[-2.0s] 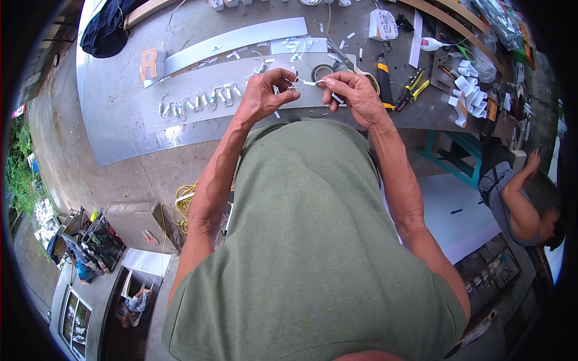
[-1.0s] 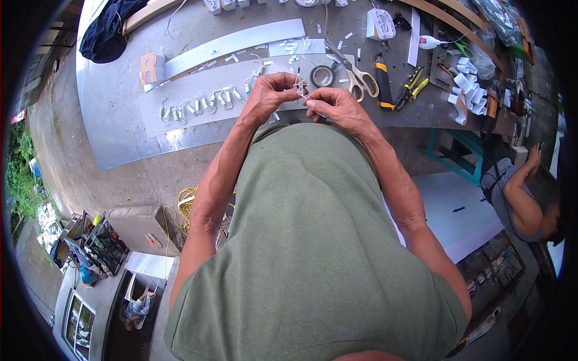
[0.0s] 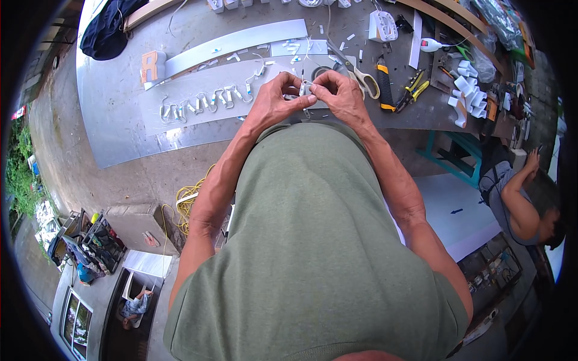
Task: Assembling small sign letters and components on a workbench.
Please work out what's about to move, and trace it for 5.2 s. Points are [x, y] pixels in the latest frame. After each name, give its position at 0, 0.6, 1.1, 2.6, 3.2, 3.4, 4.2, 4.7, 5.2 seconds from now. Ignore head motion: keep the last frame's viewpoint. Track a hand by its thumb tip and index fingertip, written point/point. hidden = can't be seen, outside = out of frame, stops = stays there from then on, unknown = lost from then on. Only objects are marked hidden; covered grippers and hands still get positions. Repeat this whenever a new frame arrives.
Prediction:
left hand: [310, 97]/[302, 89] [298, 90]/[295, 85] [295, 85]/[291, 78] [295, 86]/[298, 82] [305, 88]/[301, 66] [307, 93]/[299, 67] [317, 97]/[308, 71] [309, 105]/[307, 84] [314, 91]/[309, 89]

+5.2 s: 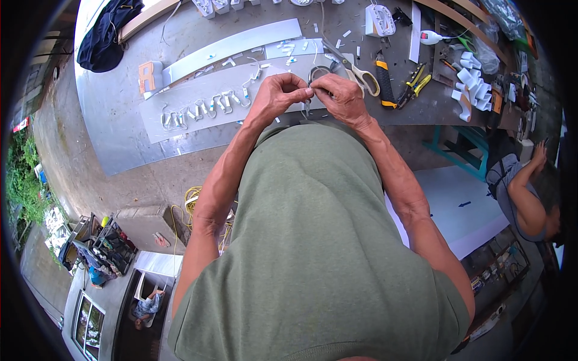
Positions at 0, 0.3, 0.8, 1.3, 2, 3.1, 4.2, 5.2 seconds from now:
short white LED module string with lead wires: [307, 97] [303, 99] [302, 99] [281, 90] [284, 91] [309, 78] [317, 94] [315, 78]
left hand: [312, 92]/[307, 90] [305, 89]/[305, 89] [309, 93]/[307, 98] [289, 74]/[290, 78] [293, 81]/[295, 83] [317, 81]/[312, 82] [324, 81]/[324, 76] [325, 86]/[322, 77]
right hand: [316, 90]/[315, 85] [316, 93]/[316, 88] [316, 94]/[316, 90] [348, 64]/[348, 60] [329, 71]/[328, 66] [323, 85]/[322, 79] [332, 81]/[334, 79] [329, 81]/[332, 83]

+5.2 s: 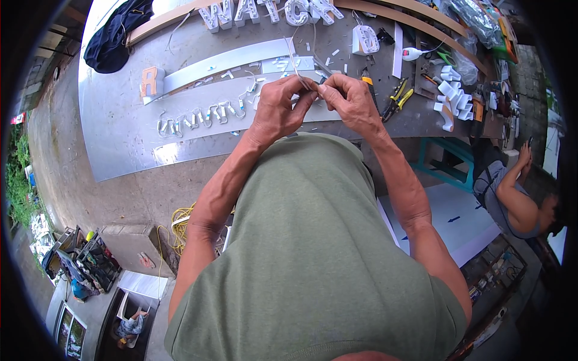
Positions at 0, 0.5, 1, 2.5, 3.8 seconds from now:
left hand: [316, 95]/[313, 87] [313, 99]/[312, 100] [318, 102]/[316, 102] [310, 102]/[309, 100] [313, 97]/[312, 94]
right hand: [320, 90]/[322, 94] [326, 102]/[321, 93] [328, 104]/[327, 95] [325, 106]/[319, 95] [323, 97]/[321, 100]

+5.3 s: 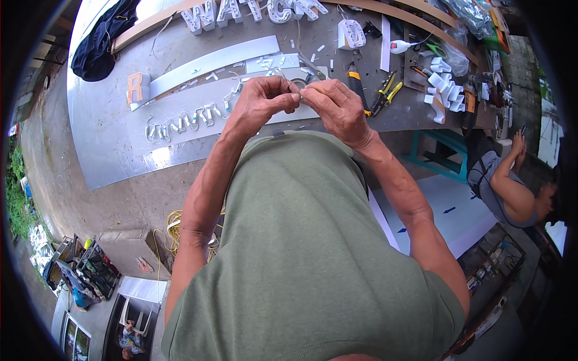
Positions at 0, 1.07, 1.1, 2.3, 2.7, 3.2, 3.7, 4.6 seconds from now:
right hand: [312, 101]/[305, 91] [311, 102]/[307, 93] [312, 102]/[307, 89] [313, 103]/[305, 93] [306, 107]/[309, 102] [311, 103]/[307, 93] [307, 104]/[307, 99] [308, 99]/[309, 95]

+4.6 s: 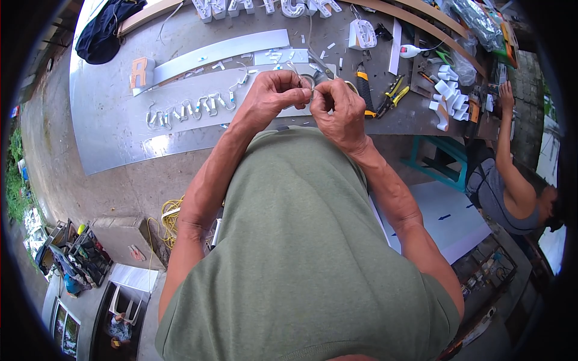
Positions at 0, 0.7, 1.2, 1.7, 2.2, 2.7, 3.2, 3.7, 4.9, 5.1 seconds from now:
left hand: [307, 95]/[308, 94] [304, 95]/[305, 95] [307, 96]/[307, 97] [301, 94]/[306, 93] [298, 92]/[304, 91] [298, 90]/[300, 92] [301, 89]/[301, 89] [302, 89]/[301, 85] [299, 93]/[299, 75] [301, 94]/[298, 75]
right hand: [316, 95]/[318, 91] [314, 97]/[311, 89] [313, 98]/[314, 92] [315, 96]/[312, 88] [314, 93]/[313, 88] [310, 97]/[309, 90] [310, 98]/[309, 89] [311, 96]/[312, 89] [318, 90]/[317, 80] [320, 84]/[316, 72]

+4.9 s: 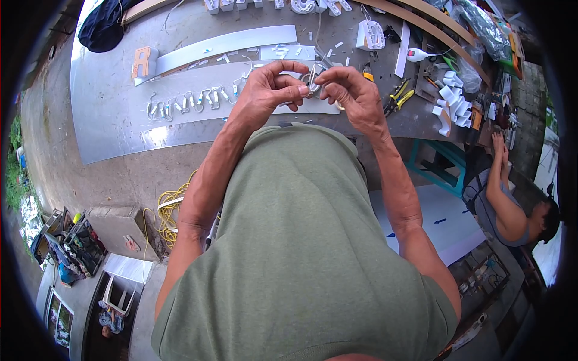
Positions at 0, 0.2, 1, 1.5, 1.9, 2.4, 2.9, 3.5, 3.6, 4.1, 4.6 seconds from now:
short white LED module string with lead wires: [311, 89] [311, 89] [307, 84] [310, 83] [309, 79] [311, 78] [307, 74] [277, 73] [276, 72] [279, 70] [283, 61]
left hand: [306, 90]/[306, 72] [308, 91]/[305, 72] [307, 87]/[302, 67] [308, 88]/[309, 79] [311, 92]/[310, 83] [312, 90]/[313, 82] [306, 84]/[306, 78] [277, 76]/[276, 72] [275, 75]/[274, 71] [277, 74]/[276, 70] [283, 75]/[282, 64]
right hand: [325, 89]/[324, 79] [327, 82]/[324, 70] [315, 82]/[311, 81] [318, 79]/[315, 78] [318, 80]/[314, 78] [321, 81]/[317, 78] [315, 76]/[311, 75] [284, 68]/[281, 69] [283, 67]/[279, 68] [295, 75]/[292, 74] [327, 80]/[324, 71]

